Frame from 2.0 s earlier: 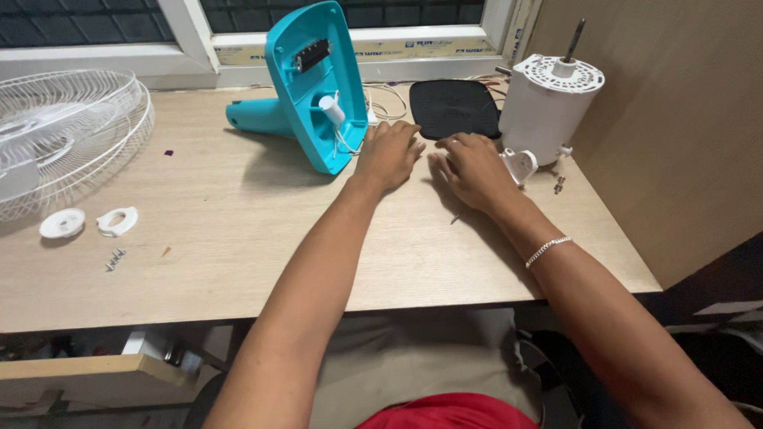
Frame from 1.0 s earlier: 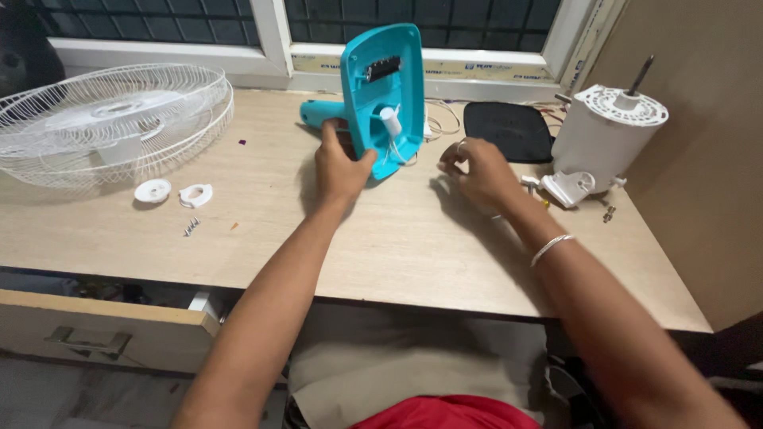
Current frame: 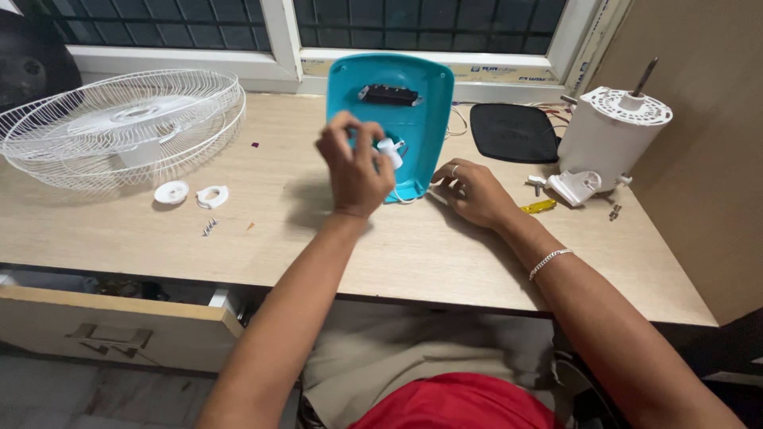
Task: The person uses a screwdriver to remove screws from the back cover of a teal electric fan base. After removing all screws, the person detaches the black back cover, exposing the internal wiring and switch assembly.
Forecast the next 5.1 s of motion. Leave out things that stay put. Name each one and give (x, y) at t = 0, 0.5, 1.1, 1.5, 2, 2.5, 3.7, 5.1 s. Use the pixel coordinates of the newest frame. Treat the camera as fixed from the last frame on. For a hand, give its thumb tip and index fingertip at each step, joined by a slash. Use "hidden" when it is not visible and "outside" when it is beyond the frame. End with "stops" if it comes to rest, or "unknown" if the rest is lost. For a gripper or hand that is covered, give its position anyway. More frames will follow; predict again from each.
teal fan base: (391, 124) (369, 121) (381, 120) (396, 127) (400, 128) (396, 127) (387, 125) (387, 125)
yellow-handled screwdriver: (533, 209) (533, 209) (533, 209) (533, 209) (501, 206) (455, 150) (456, 149) (440, 162)
left hand: (376, 154)/(378, 136) (393, 153)/(401, 131) (402, 155)/(406, 138) (403, 165)/(415, 137) (410, 162)/(416, 144) (411, 156)/(412, 143) (405, 152)/(406, 141) (405, 151)/(406, 141)
right hand: (440, 192)/(432, 182) (425, 186)/(426, 159) (438, 188)/(438, 178) (495, 189)/(495, 179) (508, 201)/(495, 192) (435, 155)/(437, 147) (444, 148)/(448, 140) (427, 165)/(443, 156)

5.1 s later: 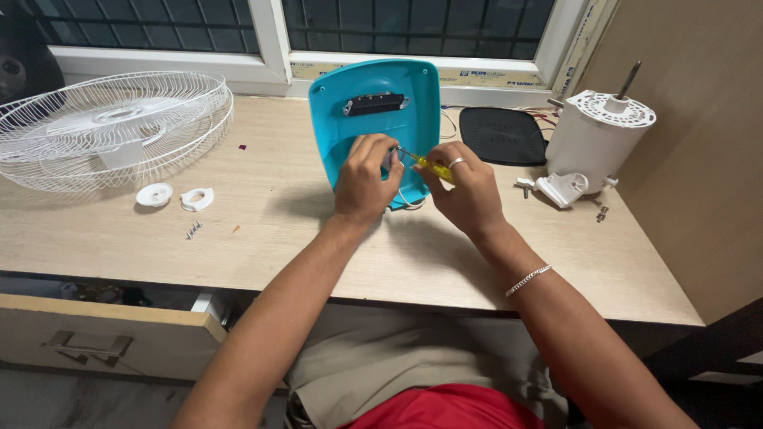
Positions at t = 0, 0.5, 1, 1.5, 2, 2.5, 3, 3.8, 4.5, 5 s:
right hand: (416, 169)/(432, 159) (413, 166)/(433, 148) (416, 166)/(428, 152) (415, 167)/(422, 158) (411, 167)/(424, 152) (419, 166)/(416, 158) (412, 165)/(423, 151) (414, 166)/(420, 153) (420, 164)/(416, 147) (422, 161)/(425, 143)

